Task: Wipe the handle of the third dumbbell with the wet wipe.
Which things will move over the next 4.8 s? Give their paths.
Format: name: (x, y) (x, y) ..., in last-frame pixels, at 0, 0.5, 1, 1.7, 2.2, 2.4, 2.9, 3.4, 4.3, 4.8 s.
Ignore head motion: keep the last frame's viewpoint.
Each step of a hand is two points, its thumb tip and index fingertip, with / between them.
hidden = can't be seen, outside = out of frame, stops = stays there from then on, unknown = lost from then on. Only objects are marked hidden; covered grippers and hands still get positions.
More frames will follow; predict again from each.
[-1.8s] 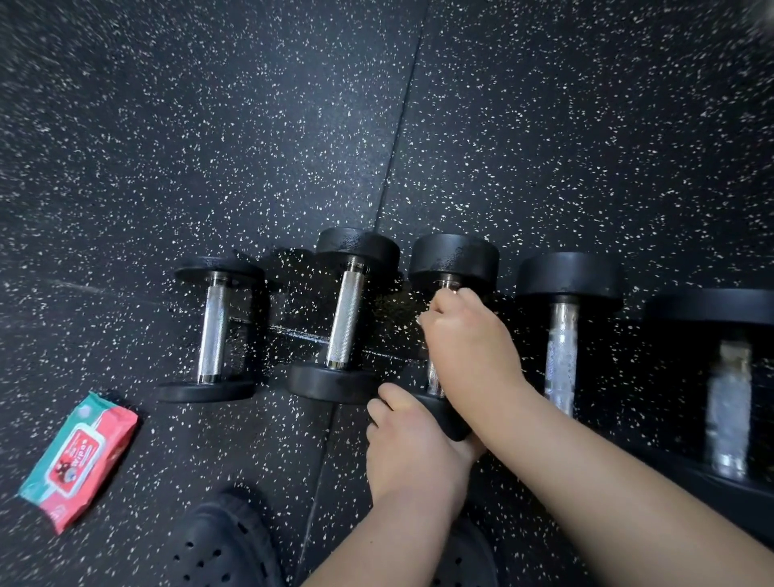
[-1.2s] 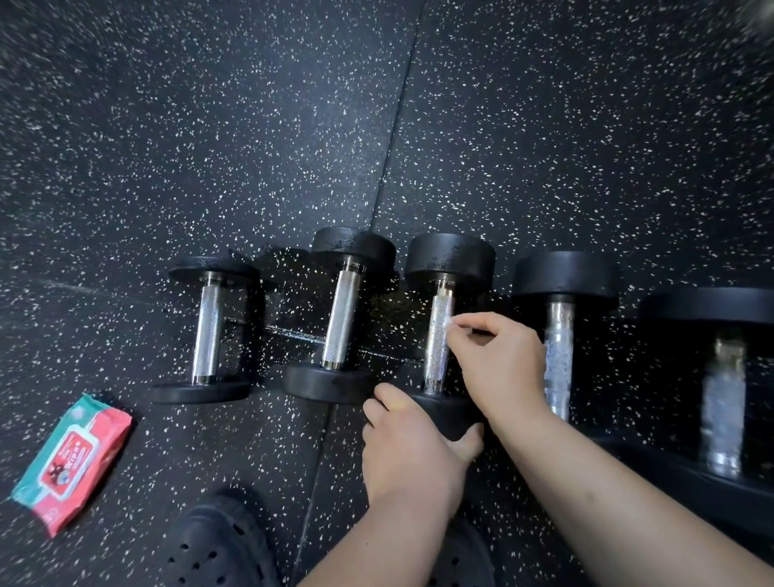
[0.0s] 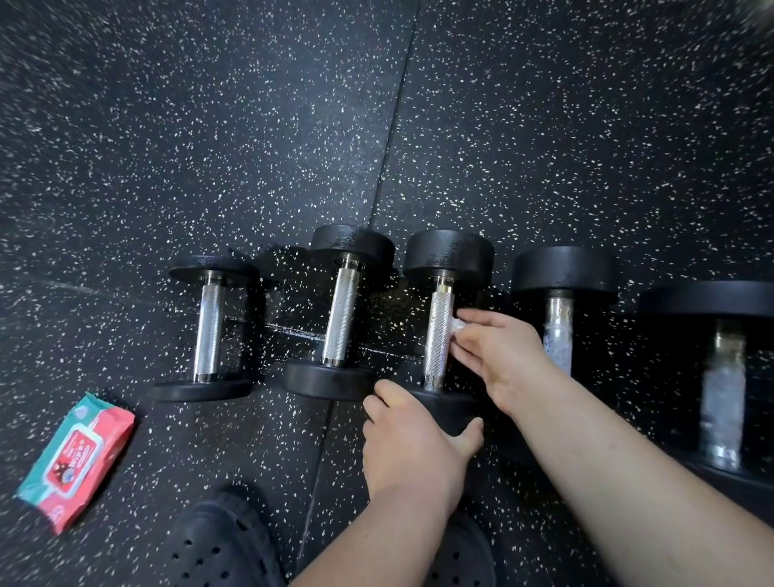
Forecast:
small crumpled white wet wipe: (457, 326) (460, 330) (437, 331) (421, 330) (424, 333) (427, 334) (436, 334) (450, 338) (456, 341) (437, 338)
right hand: (454, 335)/(456, 317) (464, 329)/(459, 320) (451, 340)/(440, 328) (435, 333)/(438, 336) (459, 340)/(441, 333) (441, 353)/(436, 352) (454, 341)/(441, 337) (455, 344)/(454, 327) (456, 342)/(450, 328) (442, 348)/(439, 340)

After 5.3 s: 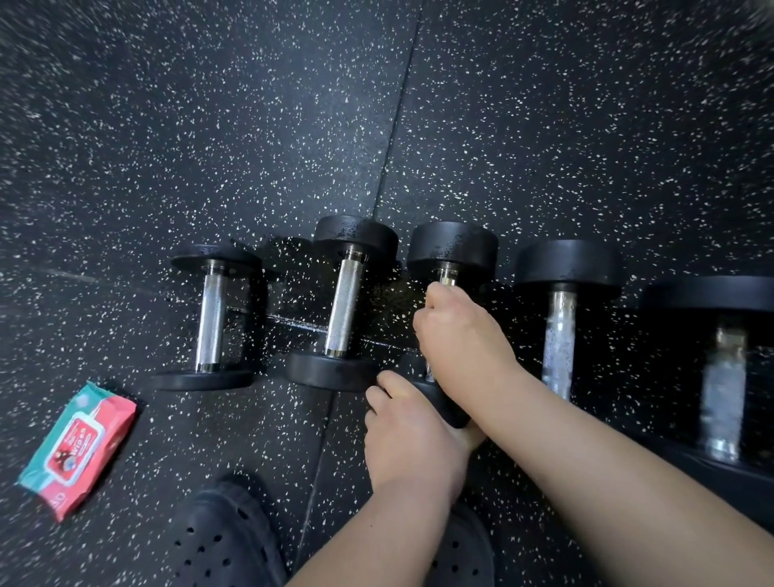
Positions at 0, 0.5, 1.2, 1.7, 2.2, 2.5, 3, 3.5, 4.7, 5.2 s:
small crumpled white wet wipe: hidden hidden (448, 332) (458, 331) (458, 334) (458, 334) (435, 340) (414, 344) hidden (445, 339)
right hand: (433, 324)/(428, 333) (438, 333)/(426, 334) (430, 334)/(443, 332) (457, 344)/(452, 323) (451, 353)/(444, 335) (454, 353)/(445, 335) (441, 350)/(437, 341) (437, 363)/(432, 359) (435, 345)/(429, 344) (446, 342)/(453, 342)

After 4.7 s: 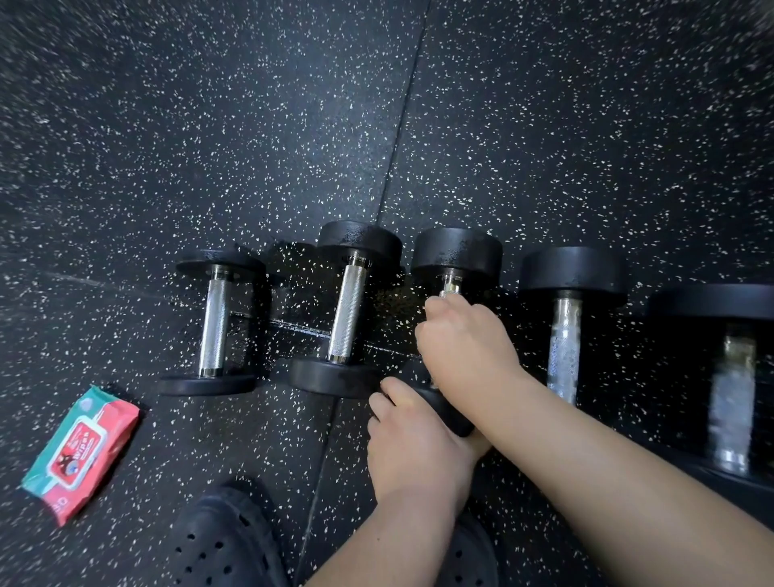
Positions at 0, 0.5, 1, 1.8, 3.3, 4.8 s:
small crumpled white wet wipe: hidden (449, 346) (459, 348) (427, 354) (426, 360) (449, 353)
right hand: (439, 352)/(433, 351) (450, 349)/(458, 349) (461, 347)/(460, 341) (455, 359)/(432, 342) (442, 361)/(446, 370) (451, 360)/(449, 352)

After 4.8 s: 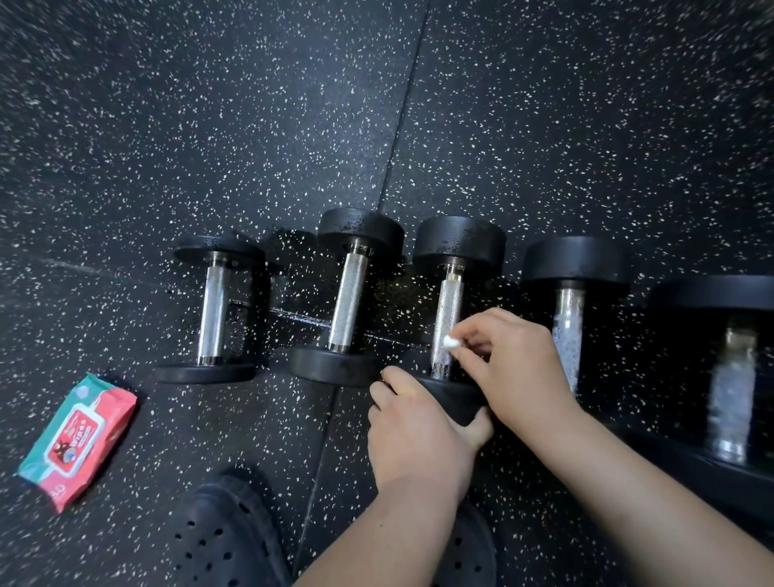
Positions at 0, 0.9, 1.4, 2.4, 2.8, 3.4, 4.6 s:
small crumpled white wet wipe: (451, 343) (426, 348) (425, 348) (438, 347) (445, 346) (449, 350) (422, 360)
right hand: (452, 349)/(451, 342) (456, 366)/(433, 346) (458, 369)/(429, 349) (431, 346)/(435, 349) (434, 348)/(434, 346) (435, 344)/(432, 334) (459, 374)/(442, 339)

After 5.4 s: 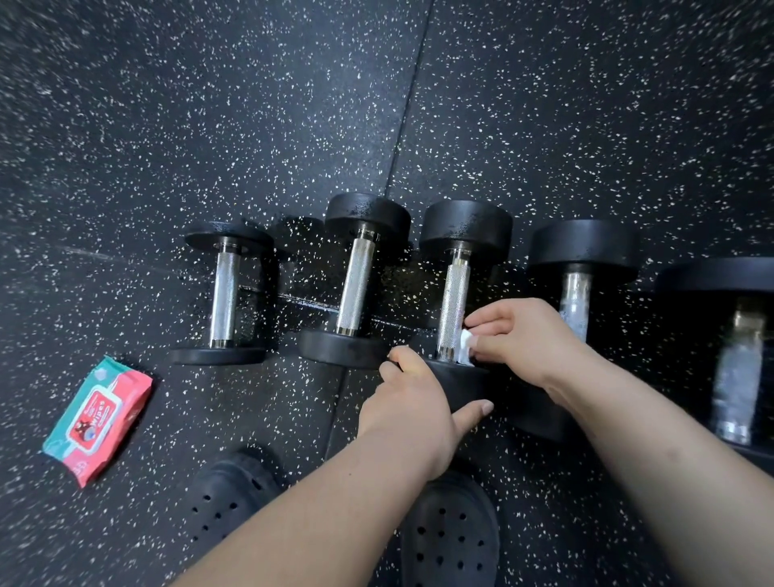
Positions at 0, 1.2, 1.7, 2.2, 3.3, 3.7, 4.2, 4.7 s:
small crumpled white wet wipe: (466, 346) hidden hidden (442, 353) (462, 351) (462, 353) (442, 342) (448, 335)
right hand: (470, 344)/(469, 327) (429, 344)/(431, 346) (444, 336)/(453, 347) (447, 354)/(441, 350) (472, 367)/(458, 346) (466, 365)/(459, 344) (438, 336)/(438, 344) (447, 330)/(433, 337)

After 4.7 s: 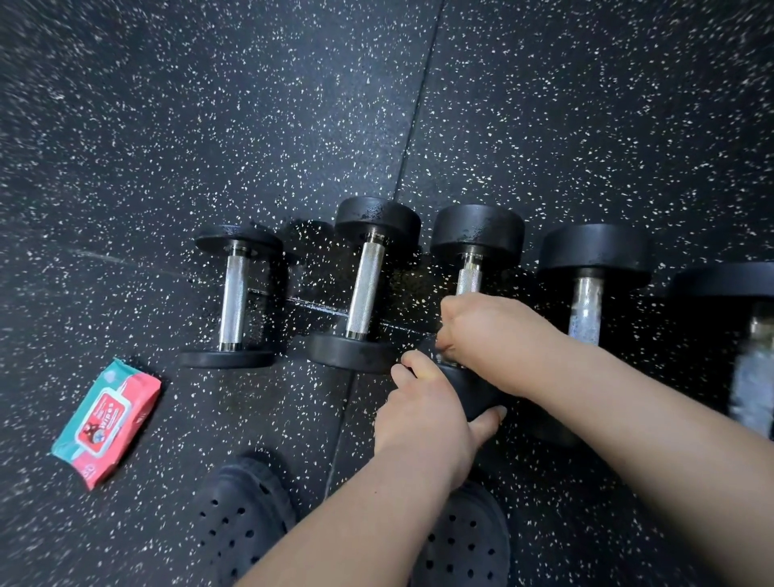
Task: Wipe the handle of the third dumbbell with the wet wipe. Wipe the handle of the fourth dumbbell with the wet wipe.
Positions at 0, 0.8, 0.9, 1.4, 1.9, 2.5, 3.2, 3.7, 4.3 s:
small crumpled white wet wipe: (459, 340) (469, 328) (474, 338) (473, 351) (457, 333) (619, 358) (722, 334) (663, 304) (611, 285)
left hand: (500, 409)/(411, 360) (498, 407)/(403, 352) (497, 407)/(404, 351) (498, 405)/(404, 351) (498, 407)/(404, 360) (587, 451)/(487, 362) (658, 415)/(607, 393) (577, 378)/(559, 369) (553, 355)/(547, 366)
right hand: (457, 335)/(443, 341) (471, 329)/(473, 325) (475, 345)/(479, 338) (472, 365)/(468, 356) (451, 342)/(462, 336) (620, 383)/(635, 367) (727, 339)/(733, 337) (671, 308)/(661, 303) (620, 288)/(621, 292)

